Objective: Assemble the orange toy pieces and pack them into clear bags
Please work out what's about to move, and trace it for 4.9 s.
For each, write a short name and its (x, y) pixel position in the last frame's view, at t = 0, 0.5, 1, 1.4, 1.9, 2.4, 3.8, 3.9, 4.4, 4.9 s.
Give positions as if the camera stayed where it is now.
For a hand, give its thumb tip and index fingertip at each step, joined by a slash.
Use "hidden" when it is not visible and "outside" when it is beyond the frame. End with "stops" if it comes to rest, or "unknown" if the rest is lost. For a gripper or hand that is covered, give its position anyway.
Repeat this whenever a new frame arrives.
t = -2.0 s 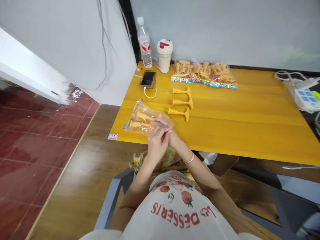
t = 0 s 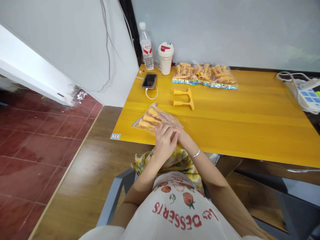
clear plastic bag with blue header: (157, 122) (160, 118) (161, 118) (163, 121) (164, 119) (163, 118) (162, 119) (162, 119) (162, 118) (160, 116)
orange T-shaped toy piece: (184, 103) (184, 103) (184, 103) (184, 103) (184, 103) (184, 103) (187, 124) (189, 125) (206, 126) (193, 131)
left hand: (178, 131)/(179, 133) (178, 132)/(178, 133) (178, 132)/(178, 131) (163, 130)/(160, 122) (169, 132)/(164, 117) (179, 122)/(177, 111) (188, 122)/(190, 122) (189, 123)/(190, 121) (180, 128)/(181, 125) (176, 120)/(177, 122)

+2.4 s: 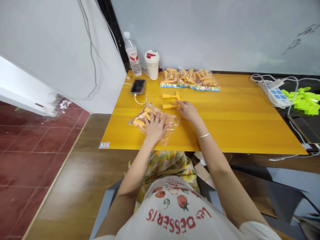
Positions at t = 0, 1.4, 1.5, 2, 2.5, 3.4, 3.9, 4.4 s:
clear plastic bag with blue header: (154, 122) (151, 124) (151, 123) (152, 122) (150, 120) (154, 118) (155, 112) (154, 112)
orange T-shaped toy piece: (173, 106) (175, 126) (176, 127) (193, 126) (181, 133) (163, 115) hidden hidden
left hand: (169, 125)/(166, 115) (176, 124)/(178, 124) (177, 125)/(179, 123) (170, 130)/(172, 128) (165, 124)/(167, 125) (171, 128)/(173, 126) (168, 123)/(169, 123) (167, 124)/(168, 116)
right hand: (178, 109)/(177, 102) (181, 131)/(183, 120) (178, 134)/(178, 126) (198, 133)/(197, 130) (189, 138)/(186, 135) (165, 121)/(163, 116) (175, 116)/(173, 120) (166, 97)/(163, 95)

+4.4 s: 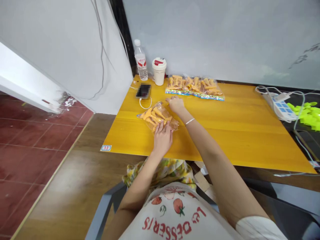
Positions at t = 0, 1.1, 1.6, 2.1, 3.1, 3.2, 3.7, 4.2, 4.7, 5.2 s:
clear plastic bag with blue header: (158, 118) (160, 121) (165, 122) (163, 124) (170, 132) (168, 132) (170, 129) (174, 113) (178, 125) (178, 127)
orange T-shaped toy piece: (171, 101) (178, 136) (175, 129) (167, 123) hidden hidden hidden hidden hidden hidden
left hand: (170, 131)/(172, 123) (173, 130)/(174, 132) (179, 141)/(181, 141) (180, 141)/(181, 140) (185, 129)/(182, 126) (182, 128)/(179, 129) (176, 108)/(175, 112) (167, 104)/(164, 106) (166, 144)/(165, 145) (167, 129)/(162, 135)
right hand: (170, 103)/(167, 101) (180, 139)/(185, 137) (176, 133)/(177, 128) (174, 131)/(173, 125) (193, 136)/(191, 131) (195, 141)/(193, 137) (185, 126)/(183, 124) (185, 118)/(181, 117) (187, 141)/(185, 141) (187, 132)/(191, 134)

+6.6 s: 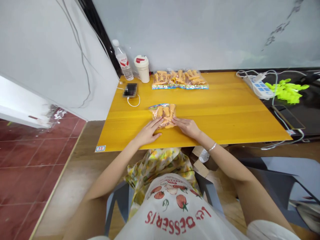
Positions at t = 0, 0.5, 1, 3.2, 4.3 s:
clear plastic bag with blue header: (164, 115) (169, 122) (167, 123) (210, 76) (213, 76)
left hand: (160, 133)/(164, 119) (162, 115)/(160, 115) (163, 114)/(158, 106) (164, 123)/(163, 116) (162, 99)/(157, 89)
right hand: (178, 124)/(171, 122) (175, 101)/(178, 110) (169, 111)/(171, 105) (205, 77)/(205, 73) (168, 100)/(170, 92)

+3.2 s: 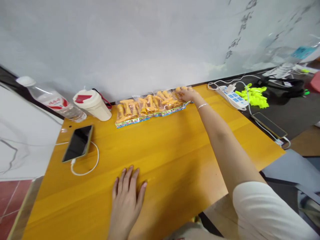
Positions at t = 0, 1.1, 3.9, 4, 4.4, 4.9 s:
clear plastic bag with blue header: (184, 95) (189, 102) stops
clear bag of orange toy pieces: (127, 112) (127, 112) (125, 155) (129, 152) (138, 186) (131, 181)
left hand: (142, 184)/(138, 170) (133, 141)/(123, 128) (138, 147)/(124, 139) (145, 152)/(135, 137) (126, 173)/(135, 166) (106, 180)/(109, 178)
right hand: (179, 95)/(178, 91) (141, 140)/(142, 128) unknown

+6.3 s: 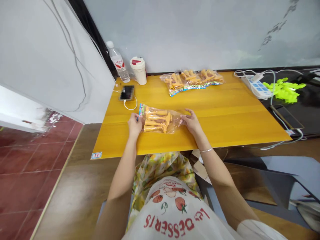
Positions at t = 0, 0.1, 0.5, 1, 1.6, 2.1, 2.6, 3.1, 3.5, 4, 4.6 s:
clear bag of orange toy pieces: (159, 120) (158, 120) (158, 121) (158, 120) (154, 120) (157, 120) (171, 107) (167, 106) (159, 111) (155, 113) (152, 113)
left hand: (140, 117)/(139, 118) (140, 117)/(138, 117) (137, 122)/(139, 118) (141, 122)/(140, 119) (139, 123)/(140, 120) (141, 116)/(142, 113) (159, 99)/(160, 95) (156, 93)/(158, 90) (143, 108)/(143, 105) (141, 107)/(140, 110) (142, 112)/(141, 111)
right hand: (179, 115)/(185, 110) (183, 112)/(187, 111) (178, 121)/(180, 118) (185, 124)/(182, 119) (160, 127)/(155, 116) (171, 121)/(167, 113) (187, 109)/(184, 103) (183, 113)/(180, 109) (180, 114)/(178, 111) (170, 122)/(165, 115) (156, 118)/(155, 113)

